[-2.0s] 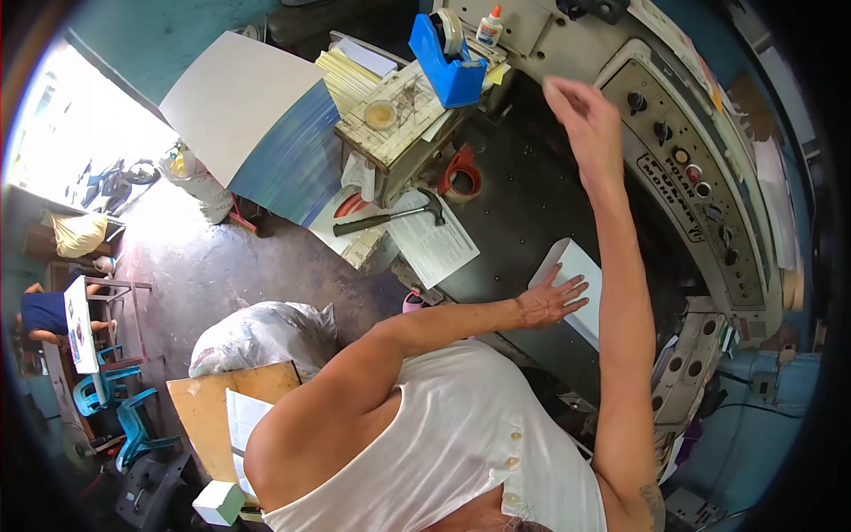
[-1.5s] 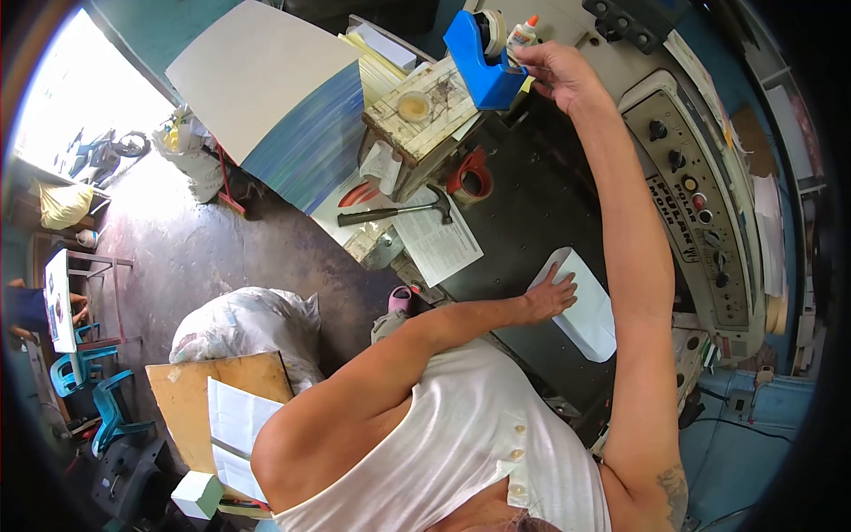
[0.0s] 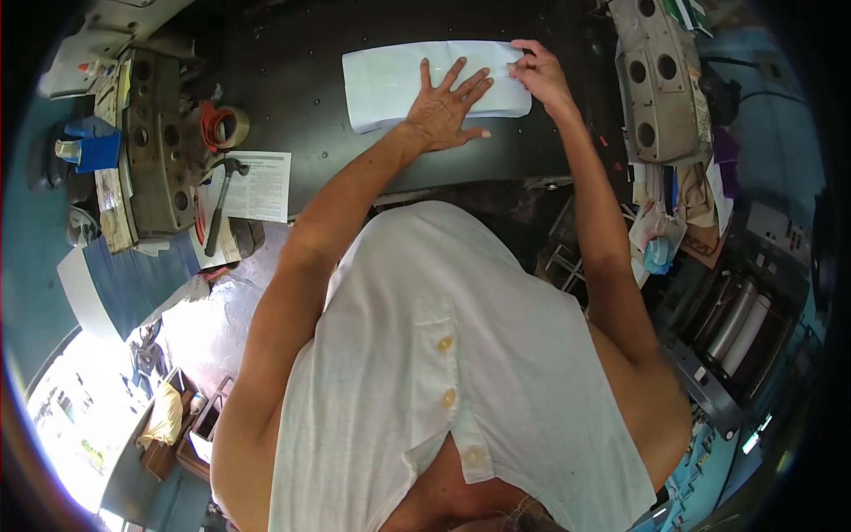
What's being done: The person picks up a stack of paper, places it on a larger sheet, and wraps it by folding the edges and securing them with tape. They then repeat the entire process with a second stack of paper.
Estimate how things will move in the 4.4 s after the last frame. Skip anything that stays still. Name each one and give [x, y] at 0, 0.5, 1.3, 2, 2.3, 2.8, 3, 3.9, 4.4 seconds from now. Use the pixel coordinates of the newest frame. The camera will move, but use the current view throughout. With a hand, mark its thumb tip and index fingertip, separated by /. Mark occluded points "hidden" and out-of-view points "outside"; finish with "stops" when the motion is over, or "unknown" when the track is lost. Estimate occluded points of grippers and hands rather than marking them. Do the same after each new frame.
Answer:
white paper-wrapped stack: [433, 84] [432, 83] [435, 83] [441, 85] [439, 93] [431, 107] [432, 110] stops
left hand: [487, 130]/[490, 83] [485, 132]/[490, 84] [479, 136]/[488, 95] [429, 76]/[417, 89] [413, 69]/[407, 80] [386, 106]/[405, 84] [386, 107]/[399, 86] [457, 176]/[437, 158] [446, 167]/[431, 149]
right hand: [507, 67]/[510, 47] [496, 73]/[511, 52] [517, 93]/[533, 69] [457, 72]/[445, 69] [464, 89]/[453, 82] [485, 97]/[449, 92] [484, 96]/[444, 94] [472, 189]/[463, 165] [471, 200]/[465, 173]

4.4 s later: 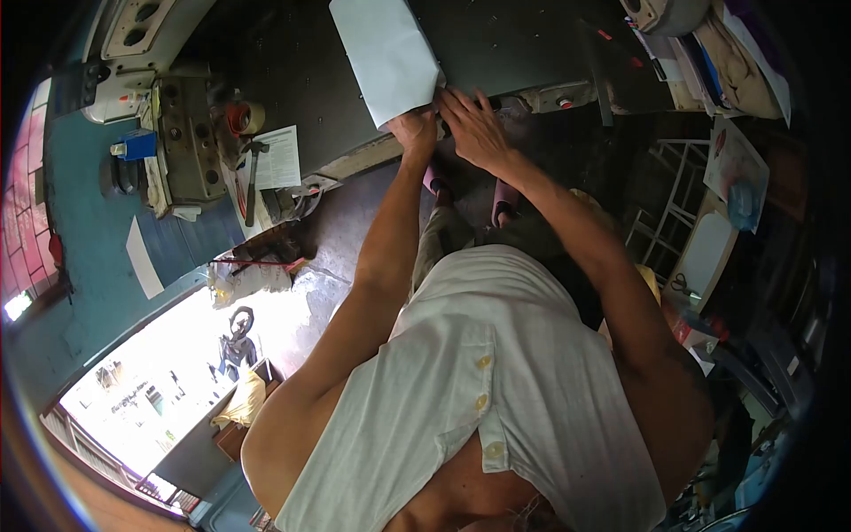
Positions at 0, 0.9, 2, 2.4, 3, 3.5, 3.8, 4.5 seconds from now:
white paper-wrapped stack: [387, 56] [390, 65] [398, 75] [391, 56] [390, 58] [389, 59] [378, 60] [396, 55]
left hand: [427, 102]/[406, 88] [423, 103]/[412, 96] [392, 132]/[366, 141] [412, 109]/[404, 101] [401, 139]/[403, 109] [424, 147]/[422, 116] [373, 127]/[353, 86] [387, 105]/[385, 70]
right hand: [460, 129]/[439, 99] [477, 116]/[441, 94] [464, 132]/[422, 107] [464, 136]/[424, 110] [467, 135]/[417, 112] [457, 133]/[419, 108] [404, 118]/[411, 101] [414, 101]/[418, 87]

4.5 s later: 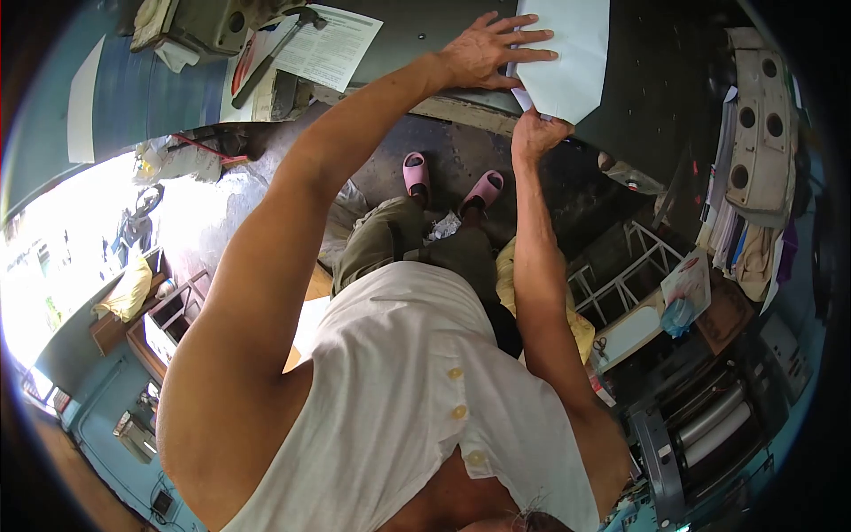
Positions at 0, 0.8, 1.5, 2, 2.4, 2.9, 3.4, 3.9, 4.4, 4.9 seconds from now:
white paper-wrapped stack: [564, 51] [561, 76] [562, 73] [558, 76] [556, 76] [557, 72] [561, 50] [561, 46] stops
left hand: [515, 82]/[555, 59] [513, 77]/[557, 66] [530, 85]/[565, 78] [528, 105]/[556, 102] [514, 113]/[537, 102] [518, 103]/[530, 98] [524, 122]/[535, 110] [529, 124]/[537, 113] [528, 114]/[539, 105] [532, 100]/[545, 91]
right hand: [535, 96]/[549, 88] [601, 106]/[597, 81] [578, 102]/[567, 90] [564, 118]/[560, 111] [560, 122]/[557, 112] [558, 96]/[572, 78] [560, 95]/[574, 77] [560, 93]/[573, 76] [559, 93]/[572, 77] [559, 105]/[574, 82]

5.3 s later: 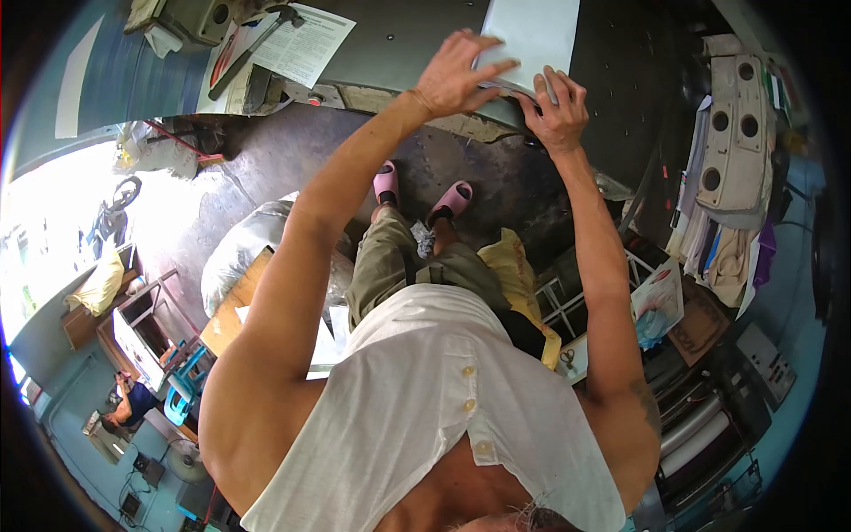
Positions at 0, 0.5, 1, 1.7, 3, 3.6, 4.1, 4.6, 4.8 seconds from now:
left hand: [497, 86]/[514, 64] [487, 89]/[504, 57] [492, 86]/[506, 54] [495, 89]/[509, 58] [491, 86]/[507, 56] [496, 86]/[509, 57] [493, 85]/[506, 56] [488, 77]/[497, 54] [493, 85]/[506, 53]

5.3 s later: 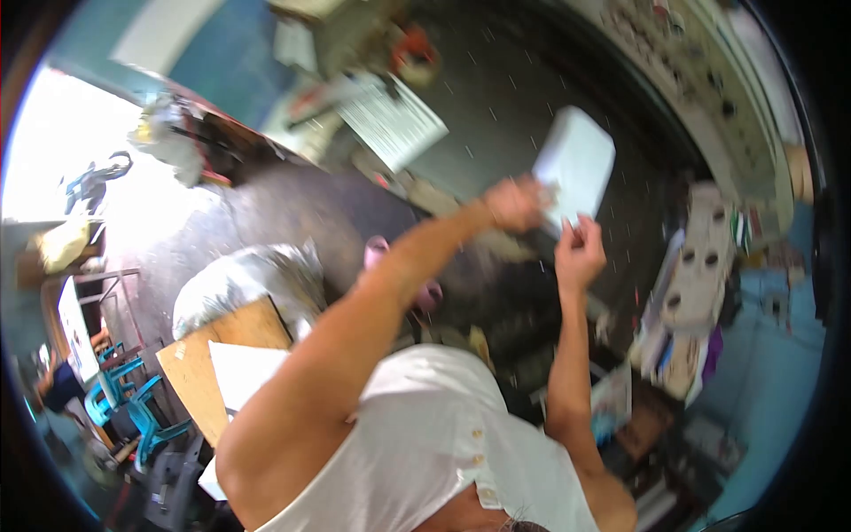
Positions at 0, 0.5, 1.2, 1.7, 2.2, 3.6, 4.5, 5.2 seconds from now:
white paper-wrapped stack: [574, 168] [558, 181] [558, 181] [558, 181] [575, 177] [570, 175] [564, 174] [571, 168]
left hand: [537, 220]/[552, 201] [434, 184]/[451, 154] outside [457, 29]/outside [549, 256]/[585, 221] [557, 234]/[580, 218] [555, 234]/[575, 218] [455, 200]/[476, 175]
right hand: [567, 222]/[579, 216] outside outside [565, 196]/[570, 190] [558, 253]/[592, 247] [562, 242]/[587, 238] [562, 240]/[571, 236] [599, 145]/[603, 137]

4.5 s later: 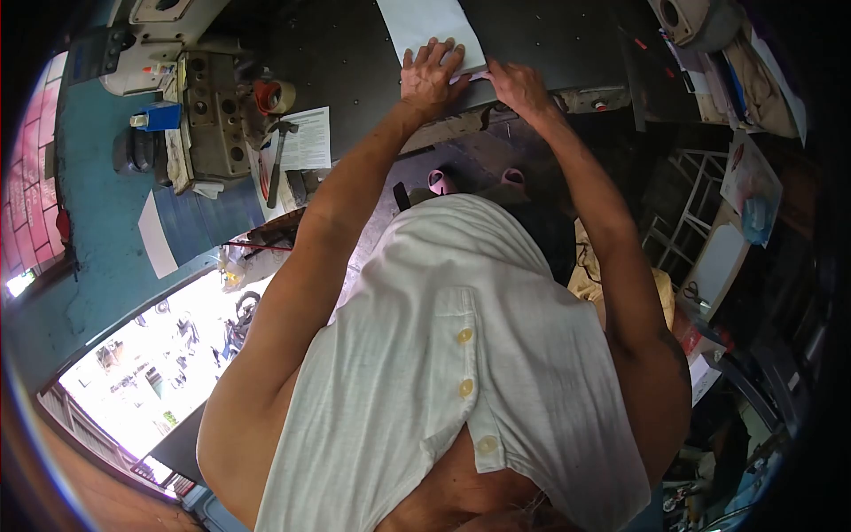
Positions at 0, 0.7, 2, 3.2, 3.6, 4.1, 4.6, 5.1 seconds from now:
white paper-wrapped stack: [429, 27] [398, 30] [398, 30] [404, 41] [402, 38] [403, 38] [401, 36] [409, 42]
left hand: [466, 79]/[462, 49] [350, 155]/[336, 131] [252, 165]/[239, 157] [441, 105]/[409, 58] [437, 93]/[411, 57] stops
right hand: [486, 73]/[487, 62] [294, 50]/[293, 40] [180, 106]/[180, 105] [436, 92]/[397, 70] [435, 86]/[397, 69] [430, 88]/[391, 69] [437, 85]/[403, 49] [471, 67]/[481, 30]

